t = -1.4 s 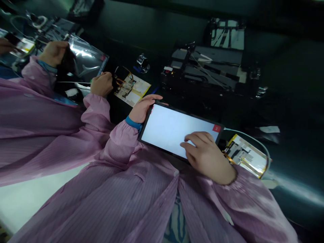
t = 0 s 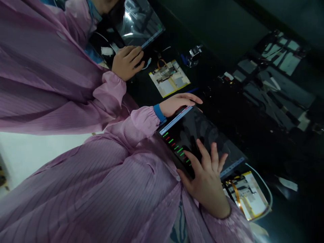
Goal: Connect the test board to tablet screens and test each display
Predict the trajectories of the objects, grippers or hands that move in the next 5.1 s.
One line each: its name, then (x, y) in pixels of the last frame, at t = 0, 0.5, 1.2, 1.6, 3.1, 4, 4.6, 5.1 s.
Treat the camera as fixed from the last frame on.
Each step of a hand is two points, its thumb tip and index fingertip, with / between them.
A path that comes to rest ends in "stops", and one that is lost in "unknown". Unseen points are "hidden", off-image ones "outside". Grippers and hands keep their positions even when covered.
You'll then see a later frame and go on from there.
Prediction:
tablet screen: (201, 144) (199, 143) (196, 143) (190, 142) (189, 138) (195, 144) (199, 145) (201, 146)
white USB cable: (266, 186) (266, 186) (246, 230) (283, 220) (283, 221) (283, 215) (281, 214) (279, 214)
left hand: (194, 105)/(200, 103) (195, 104)/(201, 103) (187, 98)/(197, 96) (189, 97)/(195, 93) (196, 99)/(196, 93) (195, 96)/(195, 94) (197, 97)/(197, 96) (198, 97)/(199, 97)
right hand: (180, 166)/(183, 153) (188, 170)/(192, 156) (270, 183)/(263, 182) (246, 191)/(242, 186) (247, 191)/(242, 184) (238, 183)/(238, 180) (234, 179)/(232, 175) (235, 180)/(233, 178)

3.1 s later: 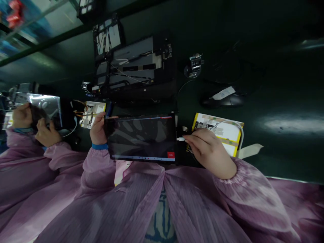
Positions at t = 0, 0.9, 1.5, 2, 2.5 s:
white USB cable: (241, 132) (230, 129) (227, 130) (224, 132) (231, 129)
right hand: (189, 140)/(182, 138) (179, 141)/(175, 139) (174, 141)/(173, 139) (174, 142)/(173, 141) (179, 141)/(179, 139)

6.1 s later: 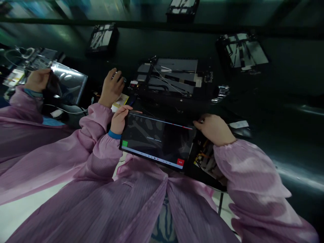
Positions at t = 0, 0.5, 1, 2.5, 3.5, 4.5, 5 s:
white USB cable: hidden (224, 188) (245, 159) (239, 158) (237, 160) (238, 146) (238, 146)
right hand: (194, 121)/(197, 124) (202, 144)/(204, 146) (196, 147)/(199, 147) (192, 143)/(200, 146) (188, 149)/(195, 150) (229, 155)/(230, 155) (141, 176)/(140, 157)

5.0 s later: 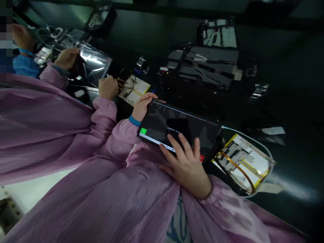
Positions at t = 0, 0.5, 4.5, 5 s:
right hand: (158, 164)/(159, 146) (160, 149)/(163, 128) unknown

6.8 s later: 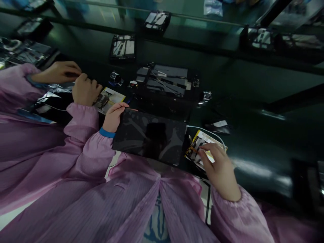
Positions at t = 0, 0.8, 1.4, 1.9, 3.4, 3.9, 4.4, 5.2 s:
tablet screen: (150, 137) (150, 138) (150, 137) (151, 132) (150, 137) (135, 124) (160, 144) (153, 136)
orange ribbon cable: (196, 152) (196, 152) (207, 154) (208, 169) (205, 157) stops
left hand: (125, 108)/(125, 107) (129, 109)/(130, 107) (130, 108)/(132, 107) (194, 167)/(198, 163) (134, 120)/(127, 120) (104, 113)/(96, 109) (121, 149)/(124, 150) (117, 123)/(123, 121)
right hand: (202, 150)/(200, 148) (195, 147)/(196, 150) (217, 175)/(215, 176) (196, 169)/(198, 172) (216, 151)/(218, 147) (199, 152)/(196, 154) (197, 150)/(193, 149) (161, 146)/(174, 125)

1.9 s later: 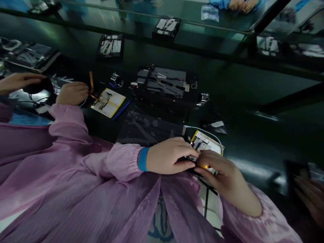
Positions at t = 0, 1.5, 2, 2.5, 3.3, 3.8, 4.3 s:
tablet screen: (151, 132) (150, 137) (135, 123) (160, 143) (153, 135) (154, 135) (156, 139)
orange ribbon cable: (205, 166) (203, 155) stops
blue pen: (122, 110) (122, 110) (122, 110) (122, 110) (122, 110) (109, 119) (133, 146)
left hand: (192, 165)/(197, 160) (134, 120)/(127, 120) (106, 113)/(98, 109) (122, 148)/(125, 149) (117, 123)/(123, 121) (123, 121)/(118, 121) (157, 148)/(146, 153)
right hand: (195, 166)/(196, 169) (213, 150)/(215, 145) (197, 150)/(194, 152) (195, 148)/(191, 147) (160, 145)/(173, 125) (163, 148)/(170, 128) (199, 161)/(196, 176)

